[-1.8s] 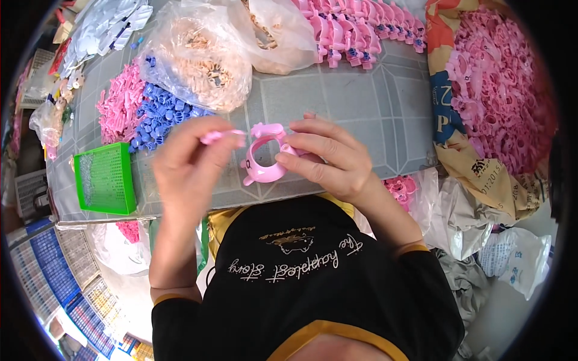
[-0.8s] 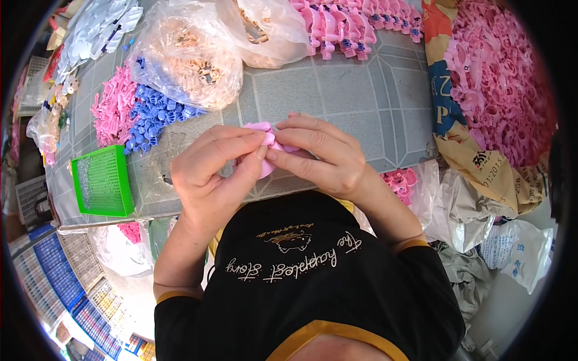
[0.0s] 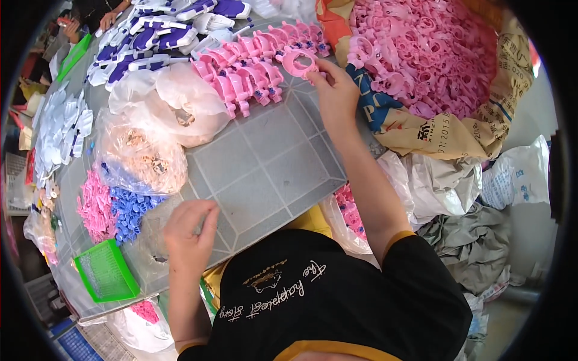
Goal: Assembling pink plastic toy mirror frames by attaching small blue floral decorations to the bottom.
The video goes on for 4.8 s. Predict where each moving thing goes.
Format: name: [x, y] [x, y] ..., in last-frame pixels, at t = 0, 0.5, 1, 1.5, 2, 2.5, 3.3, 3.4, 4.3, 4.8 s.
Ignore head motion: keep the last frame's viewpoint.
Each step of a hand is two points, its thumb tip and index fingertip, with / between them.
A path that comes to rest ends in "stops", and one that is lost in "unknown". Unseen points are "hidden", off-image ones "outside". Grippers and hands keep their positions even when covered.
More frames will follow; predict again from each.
pink bunny-shaped toy frame: [301, 63] [278, 76] [277, 77] [282, 73] stops
pink bunny-shaped toy frame: [359, 51] [359, 51] [359, 51] [359, 51] [356, 48] [338, 49] [198, 155] [198, 156] [194, 167] [209, 124]
small blue plastic decoration: hidden hidden hidden hidden hidden hidden [189, 189] [189, 186] [200, 181] [215, 140]
left hand: [212, 213]/[207, 203] [223, 219]/[221, 214] [228, 218]/[227, 213] [228, 217]/[228, 213] [226, 221]/[224, 216] [161, 207]/[155, 200] [185, 195]/[177, 182] [186, 192]/[178, 179] [196, 186]/[183, 182] [138, 169]/[137, 163]
right hand: [307, 75]/[312, 63] [286, 88]/[292, 77] [280, 91]/[287, 75] [285, 84]/[293, 73] [340, 44]/[364, 35] [348, 61]/[344, 48] [210, 172]/[200, 150] [210, 172]/[200, 149] [208, 185]/[197, 166] [226, 133]/[214, 119]

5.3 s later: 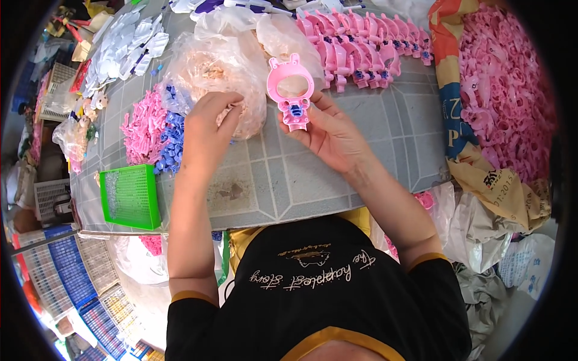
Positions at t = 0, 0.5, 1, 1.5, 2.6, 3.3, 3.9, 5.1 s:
pink bunny-shaped toy frame: [292, 92] [282, 101] [280, 100] [280, 102] [299, 81] [285, 128] [288, 137] [294, 123]
small blue plastic decoration: [295, 110] [286, 119] [287, 119] [288, 119] [305, 98] [292, 127] [296, 134] hidden
small beige plastic peg: [237, 102] [275, 114] [272, 119] [281, 112] [295, 94] [280, 137] [287, 144] hidden
small beige plastic peg: hidden hidden hidden hidden [269, 73] [290, 116] [293, 122] hidden
left hand: [237, 107]/[236, 97] [269, 122]/[268, 110] [268, 126]/[265, 109] [274, 122]/[278, 110] [262, 81]/[265, 69] [280, 121]/[284, 110] [280, 126]/[282, 119] [160, 129]/[156, 123]
right hand: [310, 106]/[296, 89] [296, 122]/[286, 96] [297, 120]/[286, 99] [297, 121]/[287, 99] [323, 89]/[303, 79] [305, 100]/[273, 114] [310, 103]/[280, 128] [287, 137]/[286, 129]

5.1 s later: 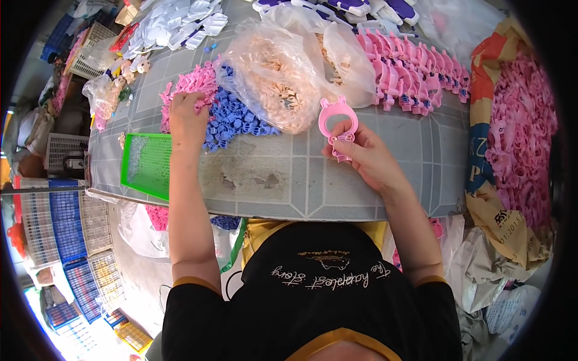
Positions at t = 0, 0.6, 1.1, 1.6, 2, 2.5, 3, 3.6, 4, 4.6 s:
pink bunny-shaped toy frame: [339, 129] [343, 132] [330, 168] [320, 180] [313, 185] [308, 154] [309, 160] [316, 163] [318, 160] [388, 109]
small pink plastic lever: hidden hidden [281, 141] [318, 150] [316, 153] [308, 138] [303, 140] [309, 142] [307, 141] hidden
small pink plastic lever: hidden hidden hidden hidden hidden hidden [230, 112] [313, 151] [313, 152] hidden
left hand: [203, 106]/[200, 99] [204, 92]/[200, 79] [282, 137]/[276, 125] [309, 151]/[311, 141] [310, 155]/[312, 148] [197, 99]/[194, 91] [241, 114]/[238, 105] [305, 157]/[311, 144] [300, 159]/[309, 146] [278, 140]/[270, 121]
right hand: [335, 140]/[333, 133] [336, 148]/[335, 130] [327, 164]/[331, 155] [326, 178]/[325, 173] [321, 183]/[318, 173] [316, 171]/[314, 139] [321, 169]/[312, 160] [322, 176]/[313, 163] [321, 178]/[312, 163] [372, 133]/[374, 117]

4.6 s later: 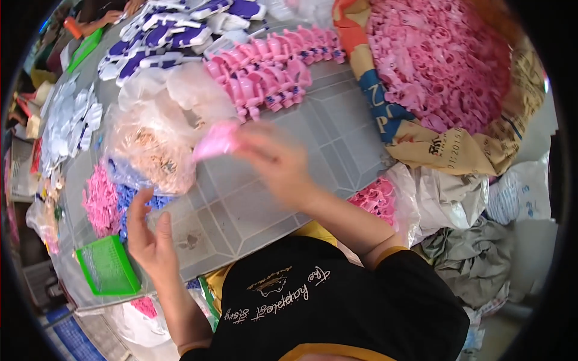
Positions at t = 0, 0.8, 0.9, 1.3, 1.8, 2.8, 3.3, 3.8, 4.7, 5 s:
pink bunny-shaped toy frame: [219, 142] [322, 77] [317, 74] stops
pink bunny-shaped toy frame: hidden hidden hidden hidden [394, 46] [210, 165] [206, 170] [201, 134] [195, 147] [200, 147]
small blue plastic decoration: hidden hidden hidden hidden hidden [185, 193] [205, 189] [211, 148] [204, 161] [204, 164]
left hand: [167, 209]/[154, 196] [204, 221]/[204, 216] [201, 221]/[201, 216] [201, 225]/[200, 220] [164, 212]/[160, 205] [179, 196]/[173, 189] [202, 188]/[189, 179] [151, 158]/[149, 150] [183, 168]/[178, 161] [190, 168]/[184, 161]
right hand: [243, 157]/[236, 142] [318, 83]/[325, 68] [315, 84]/[324, 70] [392, 49]/[414, 52] [383, 56]/[408, 40] [219, 187]/[201, 136] [216, 197]/[194, 143] [218, 145]/[203, 123] [212, 157]/[201, 140] [212, 165]/[204, 144]

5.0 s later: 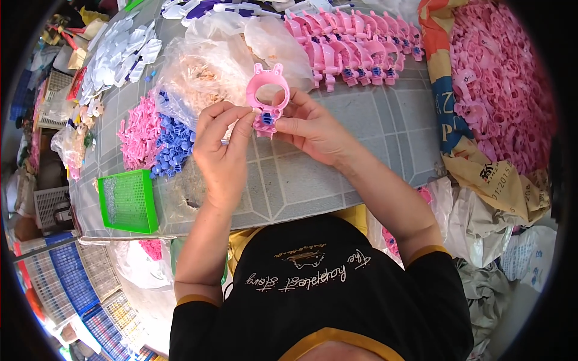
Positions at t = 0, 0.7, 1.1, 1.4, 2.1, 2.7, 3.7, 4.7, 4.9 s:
pink bunny-shaped toy frame: [267, 100] [259, 102] [257, 108] [258, 103] [263, 108] [262, 104] [263, 95] [319, 52] [317, 53]
small blue plastic decoration: [266, 118] [269, 119] [268, 123] [269, 118] [266, 128] [268, 122] [275, 109] [322, 70] [321, 70]
small beige plastic peg: [256, 111] [255, 116] [254, 112] [252, 119] [258, 120] [260, 119] [262, 111] [311, 64] [308, 64]
left hand: [251, 119]/[246, 110] [250, 124]/[248, 113] [243, 120]/[240, 111] [246, 126]/[242, 117] [250, 128]/[251, 116] [250, 124]/[251, 111] [221, 113]/[220, 100] [267, 74]/[267, 71] [260, 72]/[259, 66]
right hand: [276, 122]/[271, 99] [279, 112]/[267, 98] [279, 109]/[264, 104] [279, 109]/[266, 99] [274, 131]/[263, 106] [277, 125]/[266, 104] [288, 97]/[270, 92] [347, 67]/[320, 57] [343, 67]/[320, 57]

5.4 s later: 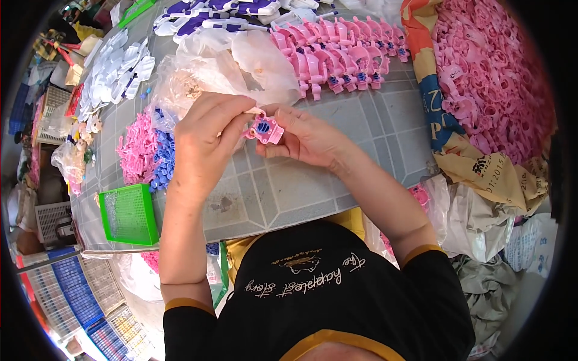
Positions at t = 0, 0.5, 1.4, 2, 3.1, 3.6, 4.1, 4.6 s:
pink bunny-shaped toy frame: [260, 127] [262, 133] [268, 140] [269, 131] [283, 160] [268, 221] [268, 220] [261, 223]
small blue plastic decoration: [263, 127] [265, 133] [273, 138] hidden [288, 169] hidden hidden hidden
small beige plastic peg: [250, 134] [253, 141] [263, 149] hidden hidden hidden hidden hidden
small beige plastic peg: [254, 111] [260, 118] [266, 128] hidden hidden hidden hidden hidden
left hand: [243, 117]/[246, 107] [246, 128]/[252, 117] [253, 140]/[258, 127] [130, 168]/[127, 161] [148, 160]/[145, 159] [246, 194]/[249, 182] [247, 191]/[253, 179] [254, 193]/[254, 185]
right hand: [277, 105]/[253, 111] [276, 106]/[250, 121] [277, 115]/[255, 124] [268, 146]/[266, 134] [281, 177]/[284, 151] [284, 213]/[277, 209] [283, 213]/[276, 211] [277, 215]/[268, 210]

